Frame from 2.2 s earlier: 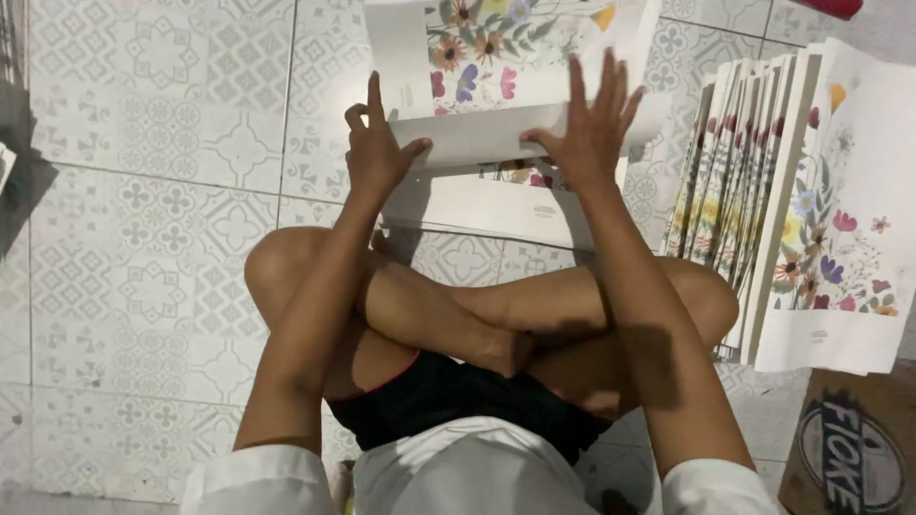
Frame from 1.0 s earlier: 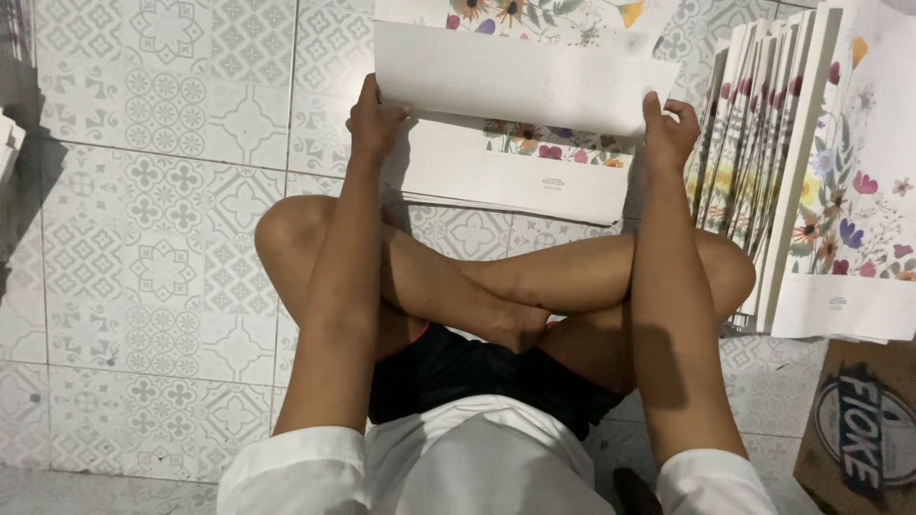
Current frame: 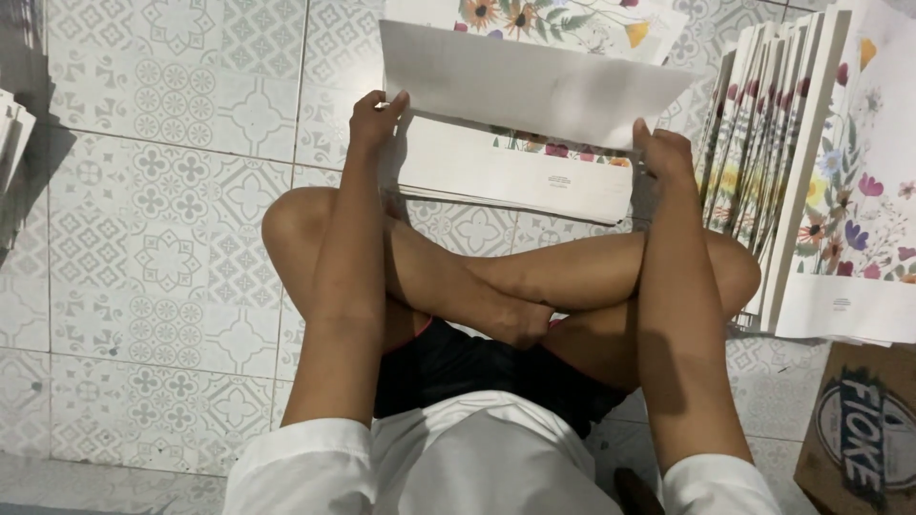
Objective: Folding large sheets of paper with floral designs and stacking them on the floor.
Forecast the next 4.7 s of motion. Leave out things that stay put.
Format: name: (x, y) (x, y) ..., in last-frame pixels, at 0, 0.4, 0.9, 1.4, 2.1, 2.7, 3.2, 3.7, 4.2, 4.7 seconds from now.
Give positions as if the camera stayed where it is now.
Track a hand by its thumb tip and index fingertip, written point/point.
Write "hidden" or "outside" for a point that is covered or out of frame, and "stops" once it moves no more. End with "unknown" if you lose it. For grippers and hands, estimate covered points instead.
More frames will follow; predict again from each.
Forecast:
white floral paper sheet: (532, 64) (530, 61) (529, 62) (526, 52) (535, 52) (525, 44) (546, 42) (526, 93) (537, 71) (528, 66)
left hand: (404, 98)/(395, 106) (436, 102)/(394, 99) (447, 118)/(492, 83) (494, 164)/(505, 129) (455, 147)/(445, 111) (457, 66)/(512, 16) (467, 122)/(489, 87) (666, 414)/(636, 437) (519, 164)/(527, 122) (493, 149)/(491, 108)
right hand: (638, 124)/(640, 150) (619, 124)/(635, 151) (630, 144)/(624, 66) (515, 167)/(524, 125) (559, 171)/(584, 133) (574, 174)/(612, 133) (558, 146)/(559, 100) (538, 157)/(548, 112) stops

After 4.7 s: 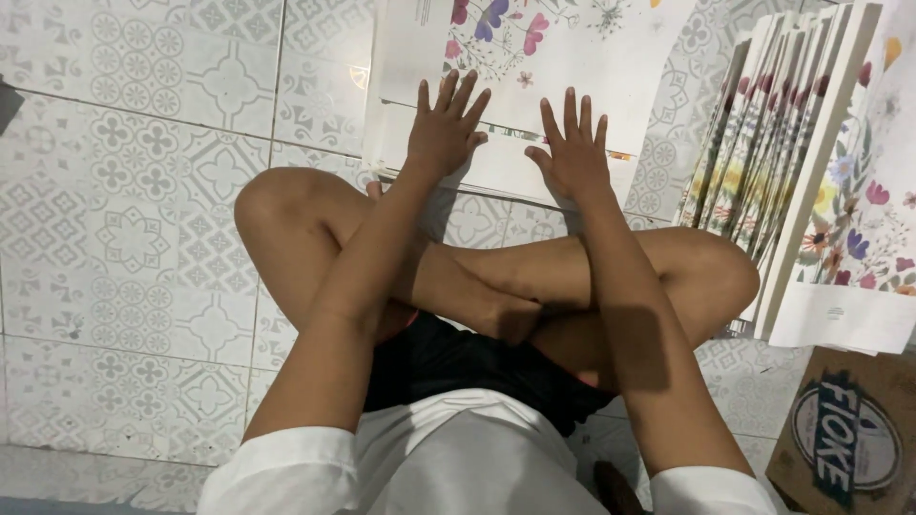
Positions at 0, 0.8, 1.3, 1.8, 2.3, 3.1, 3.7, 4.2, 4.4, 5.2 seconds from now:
white floral paper sheet: (527, 46) (529, 48) (537, 37) (534, 35) (528, 41) (556, 31) (564, 62) (563, 58) (563, 60) (795, 95)
left hand: (485, 134)/(484, 89) (457, 112)/(444, 68) (433, 96)/(413, 47) (419, 101)/(417, 50) (426, 108)/(408, 64) (438, 118)/(478, 99) (598, 173)/(601, 152) (486, 116)/(464, 79) (487, 120)/(461, 72) (743, 181)/(707, 186)
right hand: (530, 147)/(547, 101) (525, 151)/(542, 104) (509, 150)/(545, 93) (422, 91)/(438, 57) (532, 132)/(561, 99) (646, 140)/(689, 122) (619, 131)/(642, 102) (619, 127)/(645, 98) (620, 125)/(644, 96) outside

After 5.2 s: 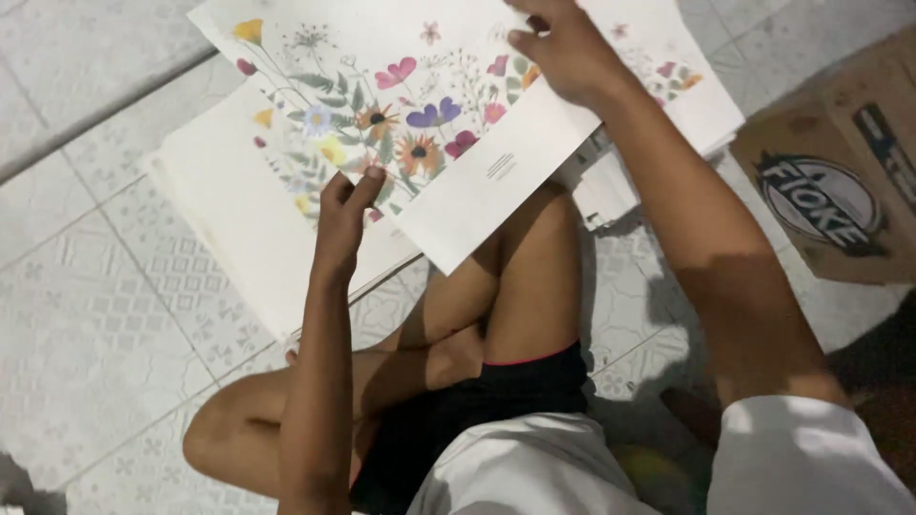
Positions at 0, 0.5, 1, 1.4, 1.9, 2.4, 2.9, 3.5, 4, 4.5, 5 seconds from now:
white floral paper sheet: (408, 79) (623, 26) (623, 44) (615, 53) (633, 17) stops
white floral paper sheet: (265, 215) (265, 215) (265, 215) (265, 215) (265, 215) (265, 215) (307, 163) (312, 156) (312, 158) (307, 150) (300, 154)
left hand: (375, 174)/(381, 188) (609, 124)/(559, 55) (623, 144)/(623, 74) (615, 151)/(615, 84) (502, 149)/(499, 114) (282, 250)/(254, 250) (276, 249)/(258, 250) (275, 245)/(258, 249) (273, 244)/(257, 248) (261, 238)/(260, 239) (346, 237)/(345, 247)
right hand: (517, 40)/(512, 1) (717, 45)/(746, 5) (692, 38)/outside (680, 45)/(709, 0) outside (419, 160)/(449, 126) (414, 174)/(448, 152) (416, 175)/(434, 144) (422, 157)/(427, 133) (418, 119)/(441, 106) (387, 182)/(409, 172)

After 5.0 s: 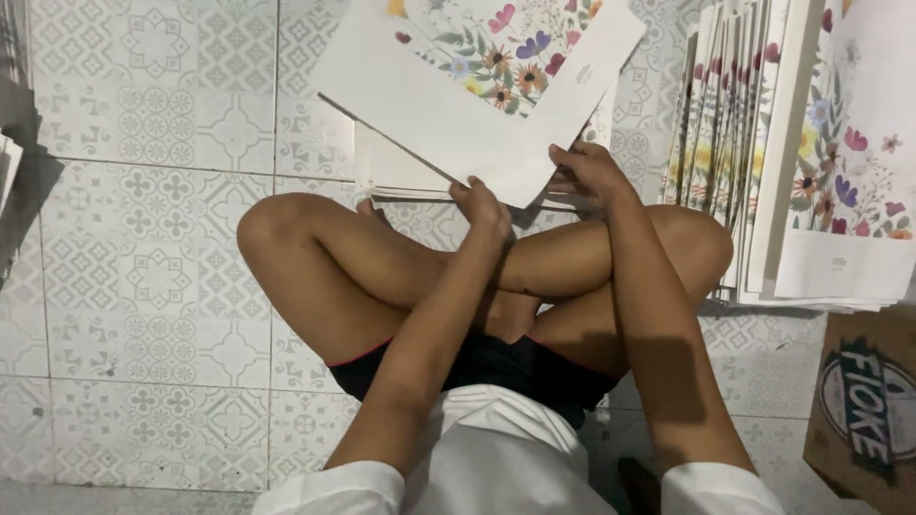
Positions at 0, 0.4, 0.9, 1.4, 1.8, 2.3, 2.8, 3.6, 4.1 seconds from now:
white floral paper sheet: (479, 64) (498, 54) (495, 54) (490, 62) (486, 53) (487, 51) (489, 58) stops
left hand: (469, 173)/(455, 179) (515, 191)/(516, 202) (377, 117)/(356, 96) (365, 126)/(352, 89) (356, 100)/(357, 102) (375, 127)/(357, 103) (377, 126)/(368, 112) (378, 128)/(365, 110) (375, 127)/(367, 102)
right hand: (544, 147)/(559, 148) (589, 127)/(626, 104) (583, 127)/(616, 102) (587, 131)/(609, 95) (576, 128)/(601, 92) (581, 130)/(600, 104) (580, 137)/(588, 102) (583, 143)/(616, 121) (582, 145)/(608, 119)

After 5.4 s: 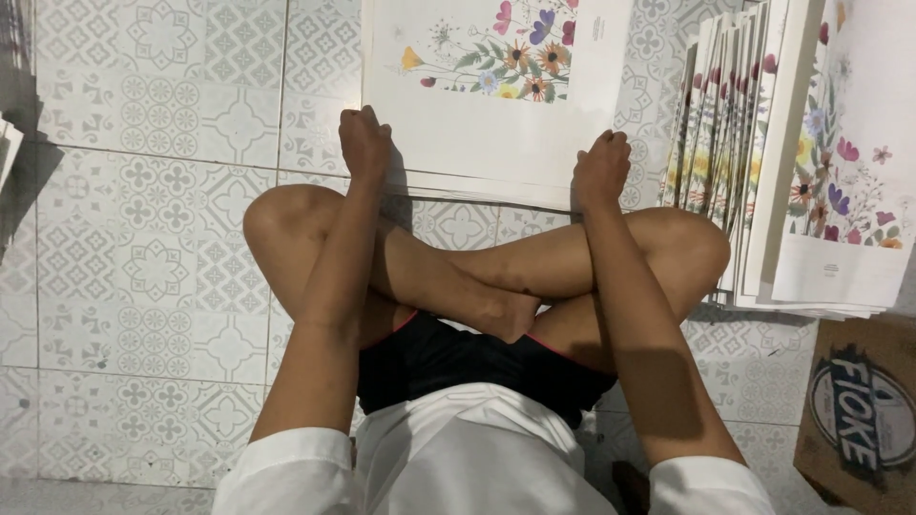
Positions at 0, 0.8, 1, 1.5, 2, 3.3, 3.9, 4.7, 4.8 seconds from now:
white floral paper sheet: (494, 64) (496, 59) (495, 57) (496, 56) (495, 57) (505, 71) (505, 80) (503, 71) (503, 71)
left hand: (381, 129)/(372, 126) (382, 114)/(376, 103) (376, 112)/(374, 102) (395, 121)/(381, 97) (398, 141)/(393, 122) (401, 123)/(382, 111) (388, 109)/(381, 68) (396, 105)/(388, 69) (398, 105)/(392, 71)
right hand: (582, 152)/(610, 136) (581, 146)/(614, 134) (591, 140)/(622, 134) (600, 130)/(625, 126) (603, 116)/(629, 99) (631, 116)/(632, 118) (615, 130)/(630, 90) (623, 117)/(638, 89) (622, 123)/(645, 83)

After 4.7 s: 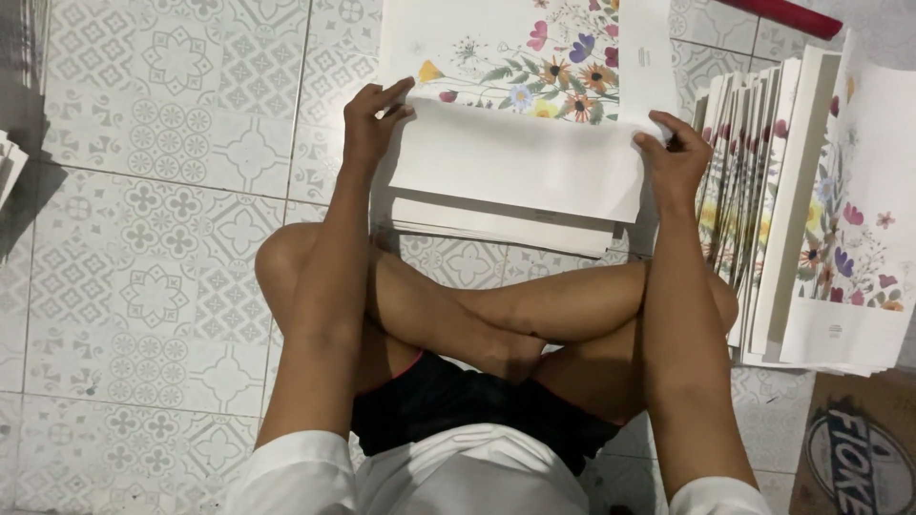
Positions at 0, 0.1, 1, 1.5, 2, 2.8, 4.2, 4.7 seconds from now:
white floral paper sheet: (522, 89) (523, 88) (518, 90) (502, 93) (501, 92) (512, 91) (518, 99) (522, 95)
left hand: (413, 115)/(410, 79) (416, 115)/(413, 82) (406, 110)/(403, 101) (410, 99)/(406, 93) (406, 104)/(406, 92) (424, 114)/(425, 111) (451, 149)/(451, 139) (465, 171)/(470, 134)
right hand: (635, 140)/(652, 114) (634, 146)/(658, 109) (654, 136)/(663, 120) (584, 127)/(604, 90) (456, 124)/(457, 87) (510, 131)/(504, 123) (559, 148)/(546, 141) (554, 171)/(548, 134)

